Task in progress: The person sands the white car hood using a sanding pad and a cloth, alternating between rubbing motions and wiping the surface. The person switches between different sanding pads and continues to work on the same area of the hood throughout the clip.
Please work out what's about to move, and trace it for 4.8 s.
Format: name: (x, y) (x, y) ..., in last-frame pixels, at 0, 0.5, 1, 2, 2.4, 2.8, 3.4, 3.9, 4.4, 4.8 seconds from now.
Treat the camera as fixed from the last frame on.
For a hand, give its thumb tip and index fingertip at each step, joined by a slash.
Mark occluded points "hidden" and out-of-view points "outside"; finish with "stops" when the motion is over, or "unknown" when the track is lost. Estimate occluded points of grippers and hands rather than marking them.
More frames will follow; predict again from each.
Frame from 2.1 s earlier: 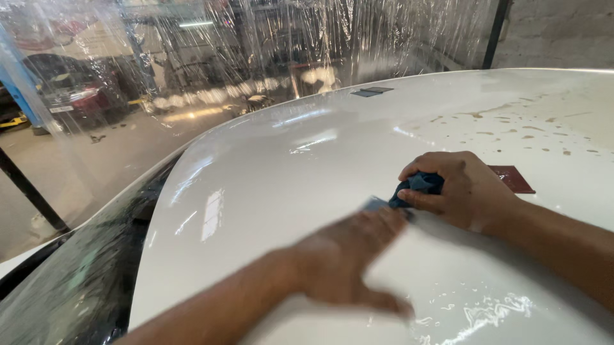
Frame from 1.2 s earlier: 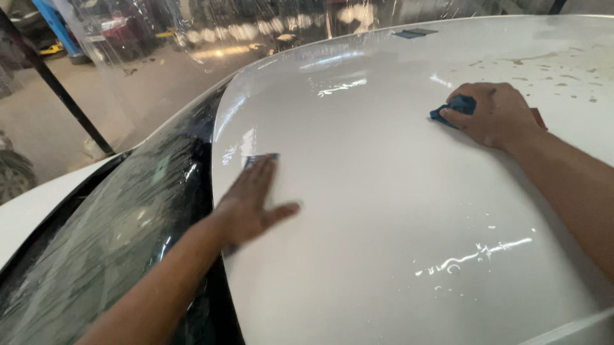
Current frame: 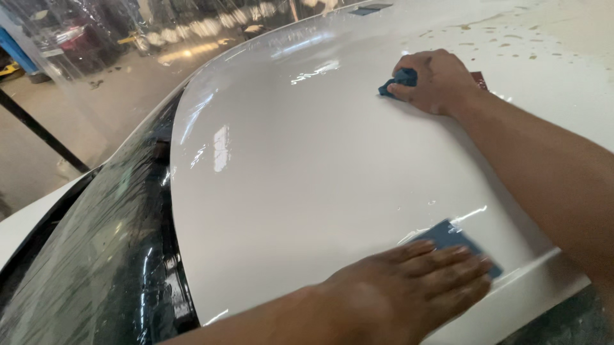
blue-gray sanding sheet: (451, 247) (274, 117) (320, 121) (467, 212) (474, 225) (438, 192) (392, 157) (401, 156) (371, 151) (402, 114)
crumpled teal cloth: (400, 81) (404, 81) (414, 79) (433, 83) (456, 82) stops
left hand: (433, 339)/(470, 284) (330, 145)/(292, 110) (361, 167)/(335, 120) (416, 187)/(416, 182) (433, 225)/(436, 187) (410, 180)/(391, 139) (355, 139)/(356, 134) (387, 147)/(346, 113) (353, 134)/(340, 120) (338, 137)/(320, 123)
right hand: (391, 91)/(399, 77) (395, 91)/(402, 75) (406, 85)/(415, 70) (421, 84)/(428, 53) (446, 184)/(428, 140) (412, 173)/(409, 145) (397, 139)/(392, 110) (399, 125)/(386, 107) (370, 159)/(367, 115) (410, 106)/(398, 71)

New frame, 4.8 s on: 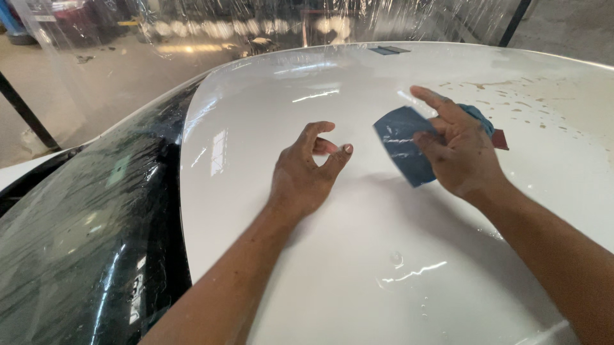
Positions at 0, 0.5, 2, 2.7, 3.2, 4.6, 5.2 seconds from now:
blue-gray sanding sheet: (408, 144) (364, 175) (358, 170) (339, 317) (312, 342) (389, 210) (366, 164)
left hand: (345, 155)/(328, 138) (293, 179)/(267, 150) (255, 172)/(230, 153) (255, 167)/(233, 149) (269, 164)/(247, 144) (285, 168)/(265, 144) (277, 168)/(254, 147)
right hand: (417, 138)/(410, 104) (389, 193)/(354, 182) (357, 168)/(343, 131) outside outside (400, 227)/(382, 213) (373, 170)/(361, 157)

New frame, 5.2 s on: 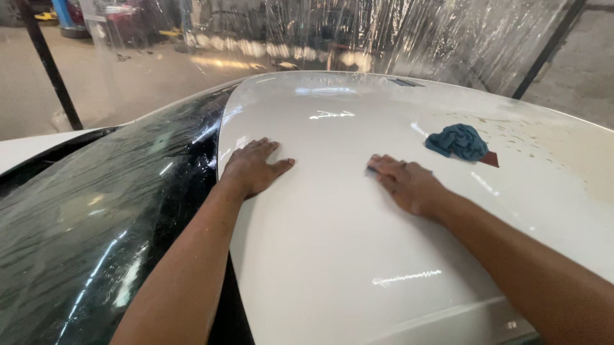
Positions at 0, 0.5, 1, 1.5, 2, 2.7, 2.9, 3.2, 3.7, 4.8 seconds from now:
blue-gray sanding sheet: (372, 170) (341, 181) (383, 161) (313, 153) (301, 168) (366, 242) (368, 231) (380, 224) (379, 241) (377, 221)
crumpled teal cloth: (458, 142) (458, 142) (458, 142) (458, 142) (428, 144) (388, 161) (383, 166) (384, 167) (386, 168) (401, 145)
left hand: (292, 162)/(274, 144) (277, 161)/(266, 150) (382, 185)/(364, 172) (308, 131)/(303, 110) (302, 150)/(314, 122) (356, 253)/(369, 229) (374, 230)/(374, 226) (380, 214)/(383, 215) (390, 278)/(396, 244) (426, 305)/(415, 226)
right hand: (377, 175)/(368, 164) (353, 181)/(345, 177) (399, 143)/(405, 138) (407, 139)/(412, 123) (427, 150)/(435, 137) (382, 171)/(376, 160) (369, 179)/(370, 165) (376, 173)/(371, 166) (365, 184)/(368, 163) (377, 152)/(389, 152)

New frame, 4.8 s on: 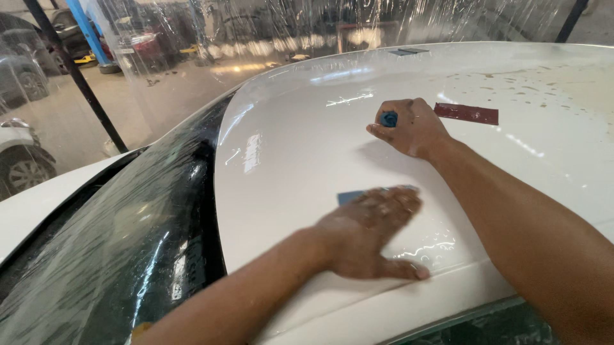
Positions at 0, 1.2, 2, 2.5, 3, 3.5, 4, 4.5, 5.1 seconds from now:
blue-gray sanding sheet: (365, 199) (266, 265) (305, 225) (355, 213) (313, 179) (293, 155) (298, 149) (321, 169) (296, 144)
crumpled teal cloth: (388, 119) (361, 134) (361, 133) (364, 137) (357, 137) (357, 137) (358, 135) (378, 120) (381, 119)
left hand: (416, 278)/(408, 200) (303, 337)/(301, 256) (343, 300)/(348, 220) (391, 292)/(390, 206) (360, 219)/(346, 165) (375, 187)/(346, 135) (352, 183)/(334, 143) (362, 214)/(353, 162) (357, 166)/(331, 129)
right hand: (367, 130)/(381, 128) (346, 146)/(357, 141) (347, 146)/(355, 138) (353, 149)/(359, 140) (349, 150)/(351, 142) (349, 149)/(352, 140) (350, 151)/(352, 139) (372, 132)/(376, 124) (375, 132)/(378, 122)

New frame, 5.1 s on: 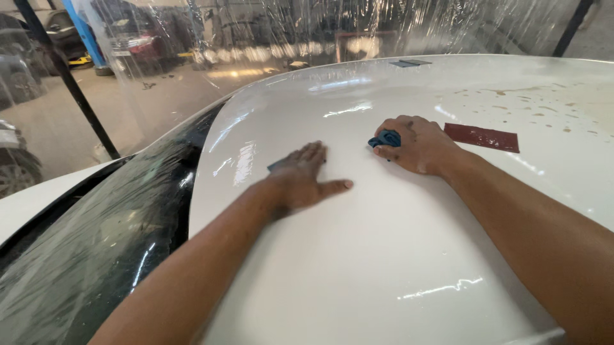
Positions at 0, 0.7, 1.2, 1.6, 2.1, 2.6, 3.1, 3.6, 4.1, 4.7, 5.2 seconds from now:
blue-gray sanding sheet: (290, 164) (261, 287) (229, 268) (237, 173) (235, 147) (245, 148) (223, 180) (225, 138) (216, 158) (279, 143) (284, 154)
crumpled teal cloth: (386, 139) (385, 141) (383, 141) (383, 141) (384, 144) (389, 146) (391, 148) (389, 147) (391, 148) (389, 147) (410, 132)
left hand: (359, 191)/(329, 147) (297, 326)/(312, 259) (268, 335)/(267, 255) (272, 197)/(246, 154) (259, 153)/(234, 135) (258, 161)/(249, 133) (235, 211)/(222, 167) (245, 145)/(223, 131) (232, 165)/(213, 146) (300, 160)/(285, 129) (369, 162)/(358, 129)
right hand: (377, 151)/(381, 139) (375, 152)/(380, 141) (373, 152)/(378, 142) (375, 152)/(379, 143) (373, 153)/(377, 144) (375, 155)/(381, 145) (376, 156)/(383, 147) (375, 154)/(382, 145) (377, 157)/(383, 147) (376, 157)/(381, 144) (400, 139)/(404, 134)

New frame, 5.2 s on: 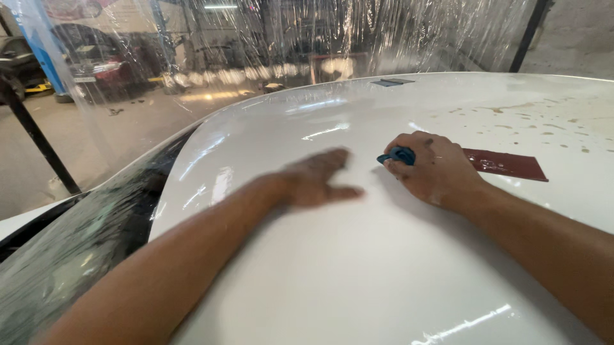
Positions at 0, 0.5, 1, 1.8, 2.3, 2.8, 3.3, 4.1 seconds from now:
blue-gray sanding sheet: (256, 189) (263, 204) (270, 221) outside outside outside (395, 301) hidden
crumpled teal cloth: (398, 156) (396, 161) (394, 161) (377, 161) (389, 162) (381, 160) (383, 160) (386, 160)
left hand: (356, 194)/(340, 155) (312, 203)/(297, 161) (300, 274)/(295, 205) outside outside outside/(264, 262) outside/(429, 237) (262, 176)/(231, 158)
right hand: (388, 165)/(392, 158) (384, 169)/(388, 160) (383, 170)/(388, 161) (372, 173)/(376, 157) (381, 176)/(383, 163) (375, 171)/(379, 159) stops

